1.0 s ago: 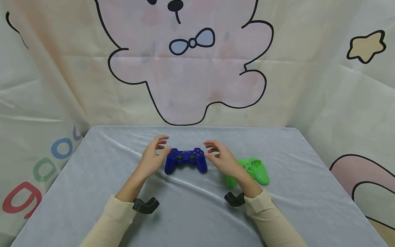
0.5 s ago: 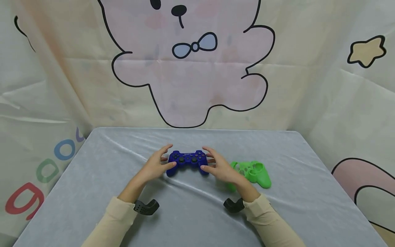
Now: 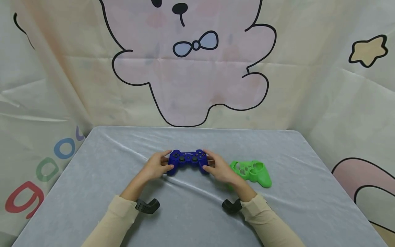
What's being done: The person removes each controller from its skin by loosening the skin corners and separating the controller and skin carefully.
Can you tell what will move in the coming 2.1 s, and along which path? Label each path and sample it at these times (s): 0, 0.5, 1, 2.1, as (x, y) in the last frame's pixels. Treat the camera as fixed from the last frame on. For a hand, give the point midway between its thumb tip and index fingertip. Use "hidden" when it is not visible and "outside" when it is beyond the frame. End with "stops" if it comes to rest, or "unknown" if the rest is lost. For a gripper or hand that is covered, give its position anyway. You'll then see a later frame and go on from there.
blue game controller: (188, 160) (191, 159) (195, 167) (196, 171)
left hand: (174, 159) (177, 159) (181, 167) (182, 170)
right hand: (206, 158) (209, 157) (214, 166) (215, 170)

